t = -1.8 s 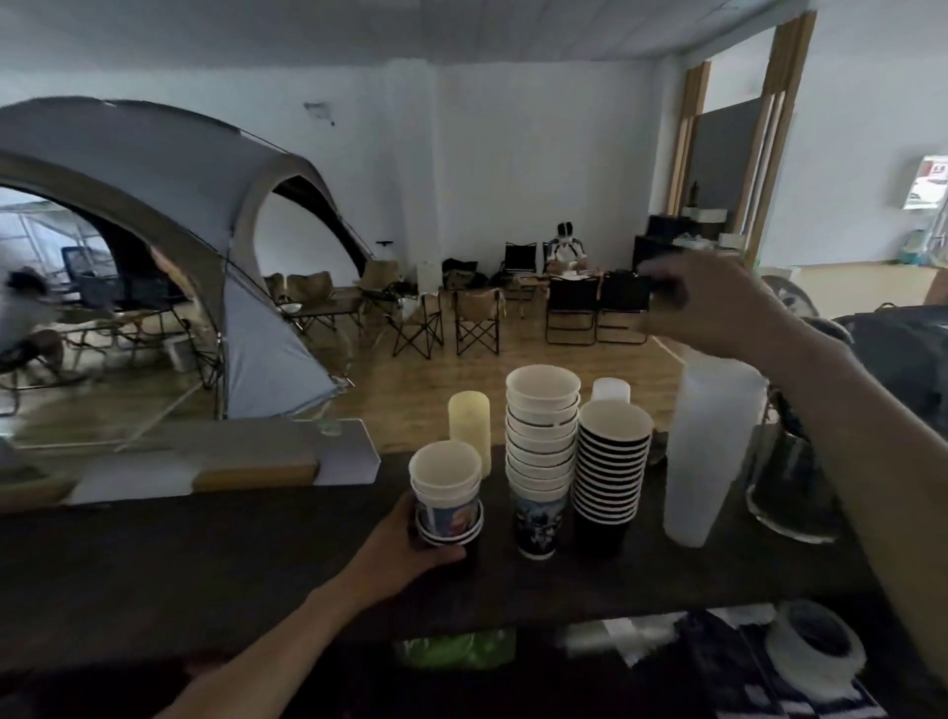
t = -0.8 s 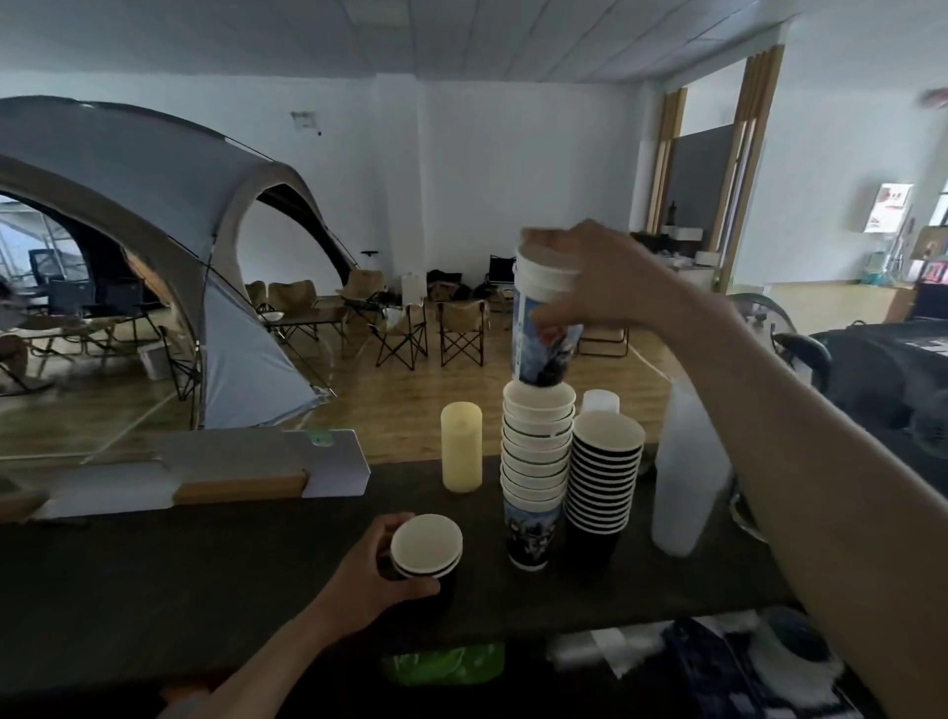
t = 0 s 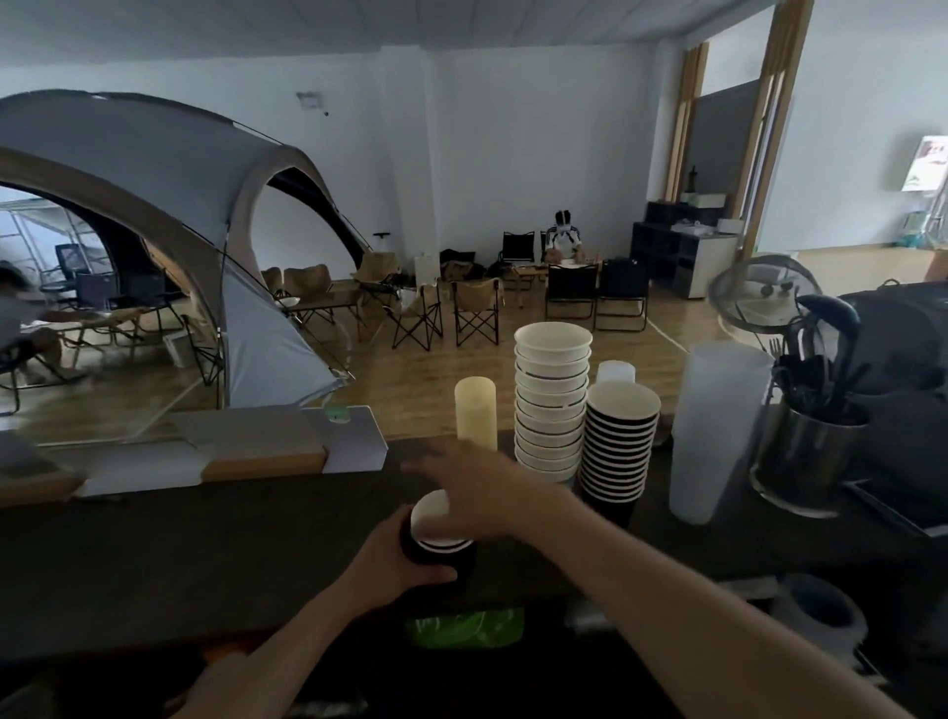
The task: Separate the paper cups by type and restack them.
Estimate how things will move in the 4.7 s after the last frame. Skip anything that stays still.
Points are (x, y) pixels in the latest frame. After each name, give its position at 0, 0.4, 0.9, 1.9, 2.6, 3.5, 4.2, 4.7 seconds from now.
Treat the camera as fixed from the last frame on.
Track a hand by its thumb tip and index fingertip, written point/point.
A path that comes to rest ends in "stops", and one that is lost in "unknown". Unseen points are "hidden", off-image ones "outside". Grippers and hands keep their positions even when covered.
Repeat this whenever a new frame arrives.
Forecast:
short stack of printed paper cups: (552, 347) (552, 347) (552, 347) (552, 347) (476, 356) (315, 189) (547, 372) (556, 420)
short stack of black paper cups: (441, 540) (463, 418) (661, 321) (625, 394) stops
tall stack of printed paper cups: (550, 437) (550, 437) (550, 437) (566, 437) (495, 436) (407, 271) (564, 288) (558, 345)
left hand: (456, 579)/(439, 512) (460, 455)/(450, 398) (532, 407)/(497, 354) (584, 354)/(577, 319) (486, 366)/(498, 349) (303, 199)/(314, 196) (566, 390)/(531, 374) (568, 433)/(554, 431)
right hand: (415, 524)/(405, 462) (429, 408)/(431, 379) (632, 318)/(638, 263) (543, 545)/(567, 490) (479, 561)/(496, 525) (488, 368)/(535, 323) (552, 182)/(588, 174) (536, 269)/(564, 270)

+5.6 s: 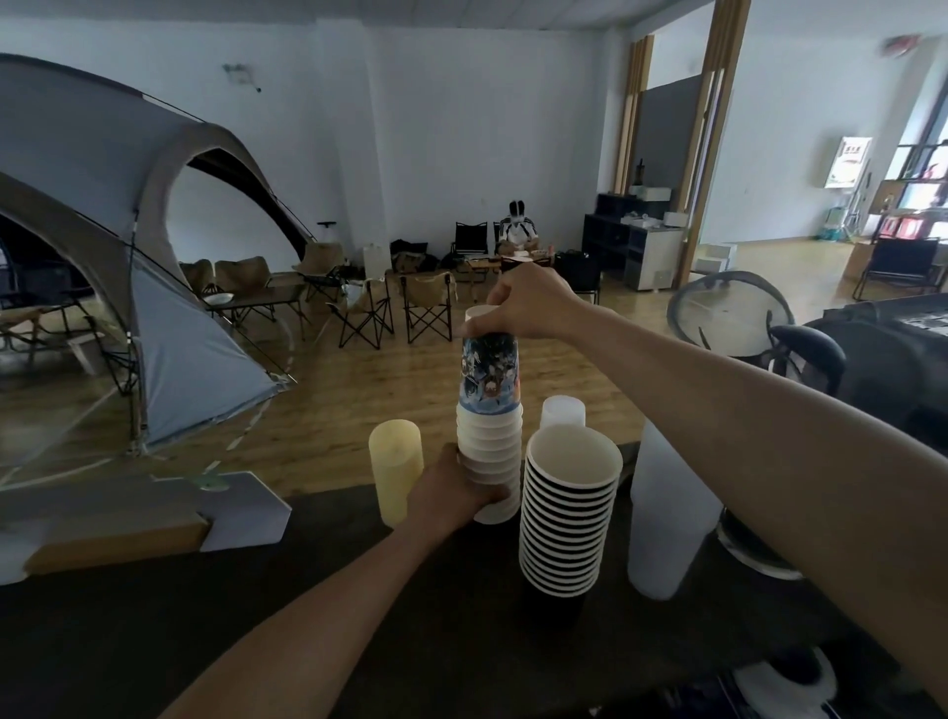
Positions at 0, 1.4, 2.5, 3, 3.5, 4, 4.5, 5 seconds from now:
stack of translucent plastic cups: (670, 511) (685, 496) (662, 262) (606, 301) (587, 361) (588, 381) (595, 399) (595, 399)
left hand: (514, 486)/(464, 452) (711, 405)/(714, 381) (601, 340)/(592, 313) (595, 389)/(584, 352) (583, 405)/(567, 384) (582, 397)/(549, 368) (618, 399)/(605, 376) (618, 510)/(585, 417)
right hand: (458, 332)/(490, 318) (663, 584)/(718, 541) (647, 255)/(712, 181) (578, 290)/(624, 217) (559, 360)/(589, 299) (555, 399)/(592, 355) (634, 433)/(634, 421) (550, 628)/(573, 543)

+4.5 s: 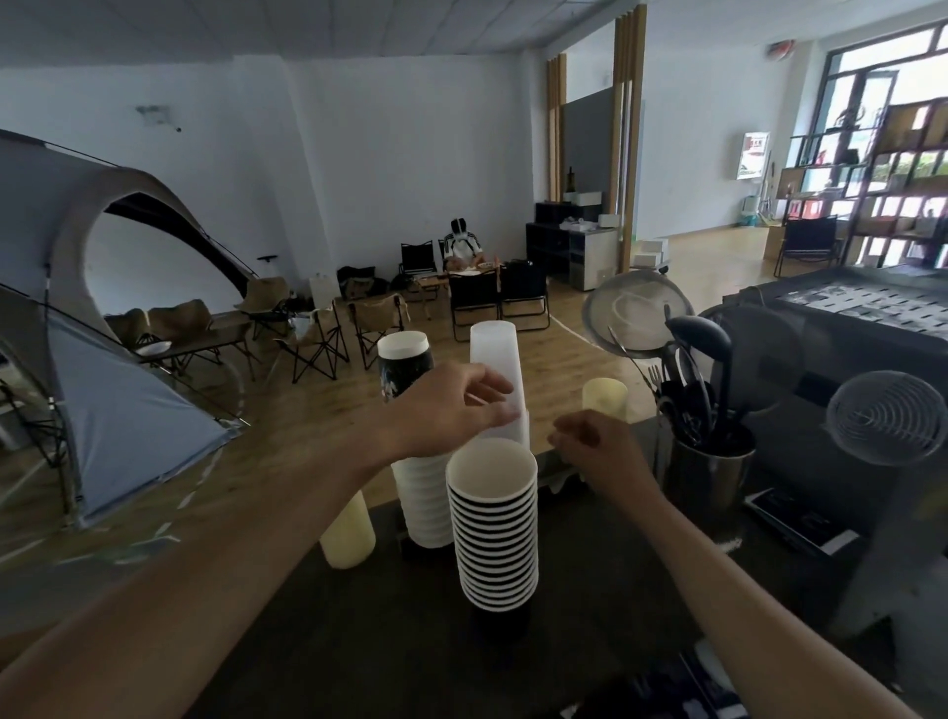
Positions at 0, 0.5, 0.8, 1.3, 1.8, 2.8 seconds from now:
short stack of black paper cups: (492, 479) (494, 478) (487, 389) (571, 491) (568, 454) (566, 478)
tall stack of black paper cups: (498, 551) (501, 552) (583, 463) (617, 413) (582, 385) (560, 413)
left hand: (521, 409)/(512, 387) (525, 519)/(498, 429) (482, 376)/(467, 358) (564, 463)/(589, 461) (590, 466)/(572, 452) (563, 470)/(573, 479)
right hand: (555, 436)/(555, 425) (490, 647)/(510, 555) (623, 559)/(677, 476) (594, 416)/(697, 330) (560, 384)/(611, 323) (540, 410)/(576, 357)

